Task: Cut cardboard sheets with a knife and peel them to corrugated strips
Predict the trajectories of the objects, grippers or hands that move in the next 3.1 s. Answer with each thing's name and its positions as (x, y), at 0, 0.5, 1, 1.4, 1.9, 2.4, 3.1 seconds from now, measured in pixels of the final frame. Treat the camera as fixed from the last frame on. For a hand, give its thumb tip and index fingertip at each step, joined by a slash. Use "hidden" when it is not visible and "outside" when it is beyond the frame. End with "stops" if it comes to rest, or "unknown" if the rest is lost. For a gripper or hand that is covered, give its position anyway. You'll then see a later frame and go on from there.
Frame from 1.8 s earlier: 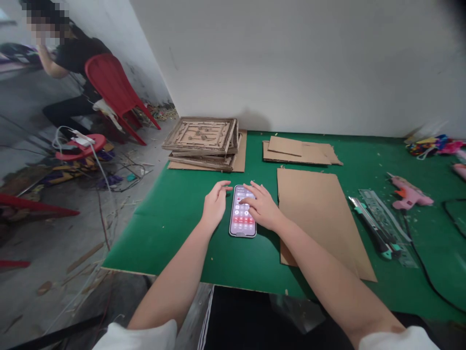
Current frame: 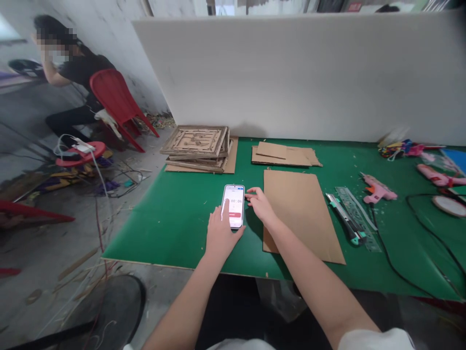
smartphone: (234, 206) (234, 205) (238, 196) (238, 195) (242, 193) (291, 191) (280, 195)
left hand: (242, 225)/(227, 200) (242, 224)/(230, 200) (246, 214)/(236, 192) (246, 212)/(235, 192) (250, 208)/(234, 196) (260, 207)/(257, 192) (222, 196)/(218, 184)
right hand: (252, 199)/(247, 191) (251, 201)/(248, 194) (253, 197)/(250, 189) (267, 202)/(261, 194) (266, 191)/(257, 194) (315, 180)/(288, 175) (301, 180)/(277, 179)

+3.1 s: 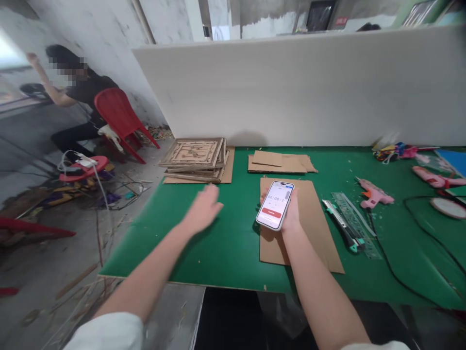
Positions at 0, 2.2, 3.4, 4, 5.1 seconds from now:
smartphone: (275, 205) (219, 202) stops
large plain cardboard sheet: (297, 223) (297, 223) (297, 223) (291, 226) (297, 245)
black and teal utility knife: (342, 226) (342, 226) (356, 216) (363, 222) (443, 252)
clear plastic ruler: (356, 224) (356, 224) (356, 224) (359, 217) (459, 244)
right hand: (295, 189)/(272, 189) (144, 240)/(148, 216) (353, 227)/(361, 218) (355, 234)/(369, 226) (413, 241)/(419, 235)

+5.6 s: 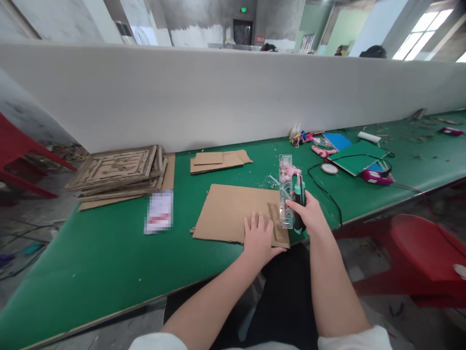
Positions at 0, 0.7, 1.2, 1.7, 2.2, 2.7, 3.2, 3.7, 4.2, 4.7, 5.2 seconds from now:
large plain cardboard sheet: (242, 213) (244, 213) (231, 211) (221, 207) stops
black and teal utility knife: (299, 201) (295, 226) (276, 210) (260, 200) (225, 205) (245, 195) stops
clear plastic ruler: (285, 192) (281, 215) (255, 201) (239, 199) (213, 197) stops
left hand: (286, 251)/(271, 222) (224, 227)/(214, 211) (206, 233)/(203, 222) (203, 236)/(201, 225) (210, 199)/(213, 194) unknown
right hand: (287, 200)/(291, 195) (286, 222)/(290, 216) (268, 210)/(274, 203) (254, 203)/(258, 199) (222, 212)/(227, 208) (246, 194)/(247, 191) stops

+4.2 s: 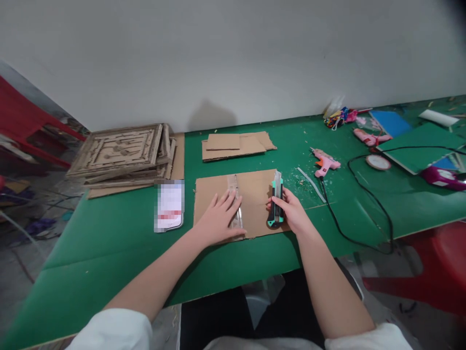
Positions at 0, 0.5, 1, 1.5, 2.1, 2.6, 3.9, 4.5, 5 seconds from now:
black and teal utility knife: (276, 201) (275, 202) (275, 202) (274, 203) (275, 202) (275, 202) (281, 201) (303, 219) (259, 195)
right hand: (274, 198)/(273, 188) (273, 197)/(273, 188) (271, 198)/(272, 189) (271, 199)/(272, 191) (269, 199)/(272, 189) (270, 199)/(272, 190) (283, 193)/(278, 186) (303, 218)/(304, 204) (255, 196)/(256, 179)

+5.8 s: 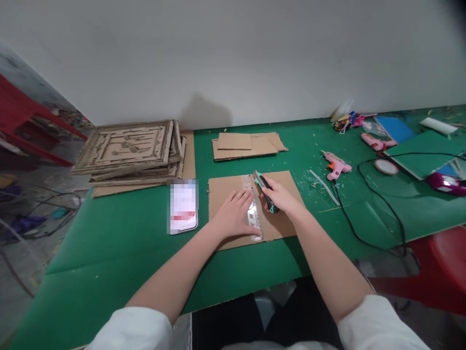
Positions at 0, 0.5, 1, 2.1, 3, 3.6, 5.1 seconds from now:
black and teal utility knife: (266, 193) (265, 197) (270, 195) (276, 196) (263, 196) (260, 196) (265, 215)
right hand: (262, 190)/(258, 177) (271, 204)/(265, 184) (273, 200)/(269, 182) (275, 193)/(274, 180) (265, 195)/(262, 179) (261, 196)/(260, 179) (268, 224)/(266, 202)

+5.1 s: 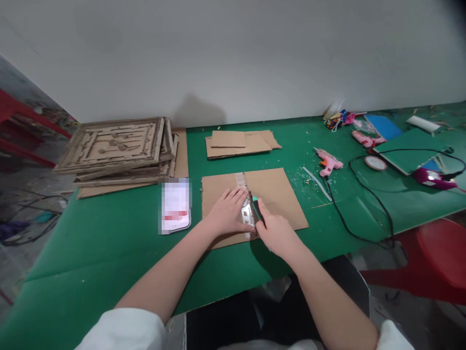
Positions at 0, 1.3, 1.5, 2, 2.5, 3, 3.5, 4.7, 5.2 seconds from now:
black and teal utility knife: (258, 212) (255, 193) (255, 193) (253, 192) (252, 194) (252, 200) (255, 195) (251, 194) (252, 200)
right hand: (262, 221)/(259, 199) (257, 187)/(254, 175) (256, 188)/(254, 175) (252, 189)/(252, 175) (253, 196)/(253, 180) (255, 204)/(256, 186) (256, 191)/(254, 177) (252, 195)/(252, 181) (254, 201)/(254, 186)

